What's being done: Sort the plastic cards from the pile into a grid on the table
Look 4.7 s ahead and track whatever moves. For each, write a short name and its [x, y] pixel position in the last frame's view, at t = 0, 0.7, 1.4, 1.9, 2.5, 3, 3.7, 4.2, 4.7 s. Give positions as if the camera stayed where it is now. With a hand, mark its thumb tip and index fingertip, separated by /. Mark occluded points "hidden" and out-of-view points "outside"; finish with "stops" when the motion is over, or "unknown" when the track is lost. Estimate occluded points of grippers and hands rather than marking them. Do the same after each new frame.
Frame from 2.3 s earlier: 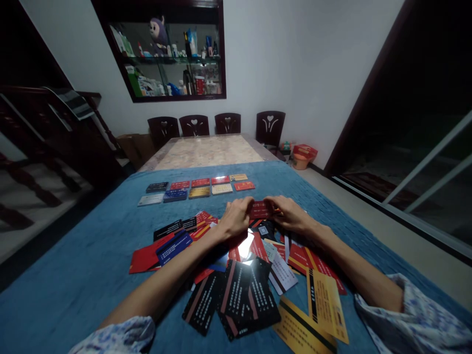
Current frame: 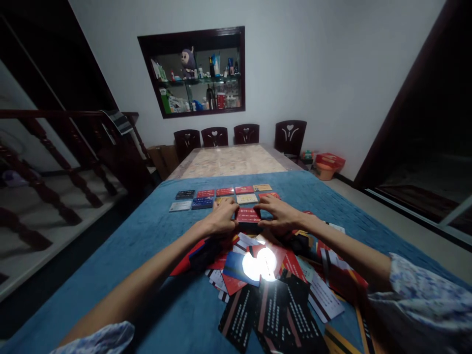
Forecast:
red card with white text: [248, 214] [224, 206] [210, 196] [205, 192] stops
left hand: [235, 223]/[241, 215] [214, 214]/[218, 209] [201, 203]/[205, 200] [199, 197]/[200, 194] [197, 199]/[201, 196] [198, 200]/[201, 199] [197, 199]/[202, 197] [198, 195]/[202, 194] [196, 206]/[201, 208]
right hand: [257, 225]/[252, 212] [234, 214]/[234, 207] [218, 202]/[220, 197] [213, 196]/[214, 192] [213, 198]/[214, 194] [214, 198]/[214, 195] [215, 198]/[215, 196] [213, 195]/[212, 189] [218, 197]/[218, 200]

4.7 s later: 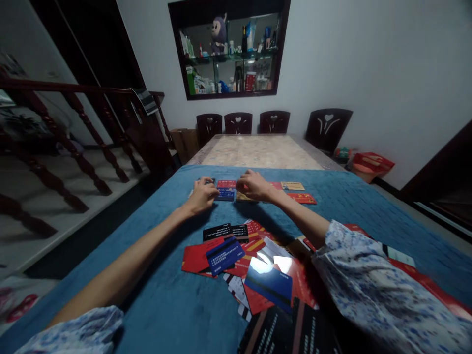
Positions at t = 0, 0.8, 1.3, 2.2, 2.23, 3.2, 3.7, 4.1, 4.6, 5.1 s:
dark blue card with white text: [225, 256] [225, 256] [230, 251] [235, 250] [235, 250] [228, 231] [223, 227] stops
left hand: [215, 196]/[221, 198] [225, 235]/[228, 237] [233, 267]/[229, 248] [232, 258]/[234, 253] [230, 257]/[233, 252] [215, 233]/[219, 237] [211, 230]/[215, 231] [211, 227]/[217, 222] [210, 228]/[217, 217] [208, 228]/[216, 216]
right hand: [241, 189]/[240, 192] [237, 235]/[232, 231] [238, 242]/[228, 239] [241, 236]/[230, 238] [241, 236]/[230, 238] [236, 229]/[225, 221] [235, 220]/[233, 219] [235, 215]/[230, 213] [234, 220]/[227, 214] [236, 227]/[225, 213]

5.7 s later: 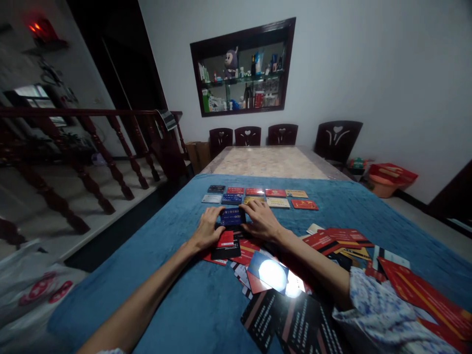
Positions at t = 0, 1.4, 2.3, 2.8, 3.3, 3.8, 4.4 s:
dark blue card with white text: [232, 216] [232, 196] stops
left hand: [222, 226]/[226, 210] [224, 203]/[229, 196] [223, 204]/[227, 199] [223, 205]/[230, 196] [222, 215]/[227, 210] [216, 238]/[218, 232] [213, 247]/[216, 240]
right hand: [242, 224]/[239, 207] [240, 203]/[240, 196] [241, 205]/[239, 197] [240, 200]/[238, 189] [238, 207]/[237, 208] [228, 242]/[226, 231] [227, 245]/[228, 239]

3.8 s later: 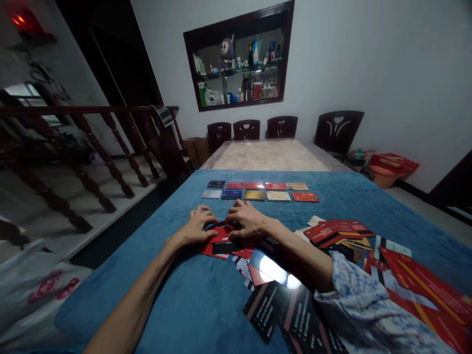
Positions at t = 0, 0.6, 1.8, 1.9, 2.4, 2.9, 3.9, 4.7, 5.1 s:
red card with round emblem: [220, 234] [219, 234] [219, 220] [219, 219] [220, 217] [223, 213] [246, 209] [268, 197] [275, 188]
left hand: [217, 233]/[219, 227] [214, 242]/[217, 235] [211, 222]/[218, 220] [211, 222]/[219, 218] [213, 218]/[218, 210] [215, 222]/[219, 205] [236, 218]/[240, 205] [256, 206]/[260, 197] [264, 196]/[266, 190]
right hand: [230, 237]/[227, 226] [228, 240]/[229, 233] [232, 221]/[223, 213] [232, 221]/[222, 212] [233, 220]/[224, 206] [232, 218]/[228, 204] [255, 218]/[250, 203] [276, 206]/[272, 197] [284, 196]/[278, 189]

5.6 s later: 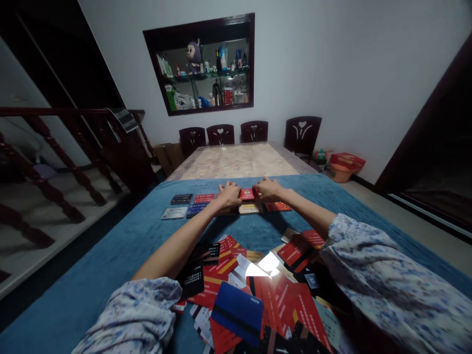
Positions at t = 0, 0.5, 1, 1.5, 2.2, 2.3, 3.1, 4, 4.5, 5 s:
black card with white text: [209, 251] [209, 251] [209, 251] [209, 251] [209, 251] [209, 251] [186, 262] [182, 261] [184, 244] [187, 244]
left hand: [240, 201]/[241, 197] [238, 201]/[241, 198] [238, 202]/[241, 200] [235, 197]/[242, 190] [213, 211]/[221, 211] [206, 218]/[213, 218] [179, 258]/[188, 262] [180, 254]/[183, 255] [174, 246]/[185, 236] [180, 251]/[188, 232]
right hand: [257, 199]/[255, 194] [259, 199]/[255, 195] [259, 199]/[256, 196] [259, 198]/[253, 193] [235, 207]/[232, 209] [229, 215]/[224, 217] [206, 259]/[201, 254] [198, 247]/[201, 247] [205, 235]/[196, 230] [210, 240]/[197, 230]

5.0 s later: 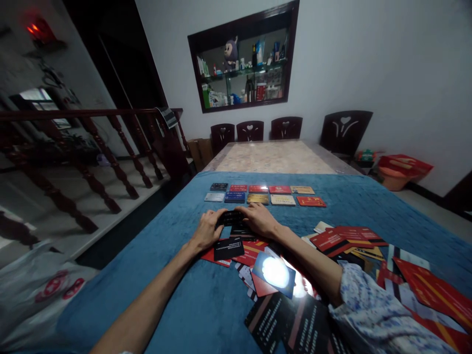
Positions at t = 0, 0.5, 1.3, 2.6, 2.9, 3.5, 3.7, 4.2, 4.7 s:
black card with white text: [232, 216] [233, 213] [229, 213] [219, 189] stops
left hand: [221, 225]/[227, 211] [222, 222]/[229, 207] [219, 221]/[227, 205] [211, 197]/[218, 187] [210, 192]/[217, 185] [211, 189]/[218, 186] stops
right hand: [245, 220]/[235, 210] [245, 219]/[236, 206] [238, 222]/[234, 207] [225, 197]/[227, 190] [224, 193]/[227, 186] [224, 190]/[226, 185] [224, 191]/[227, 186] [227, 191]/[228, 188] [228, 190]/[227, 184]

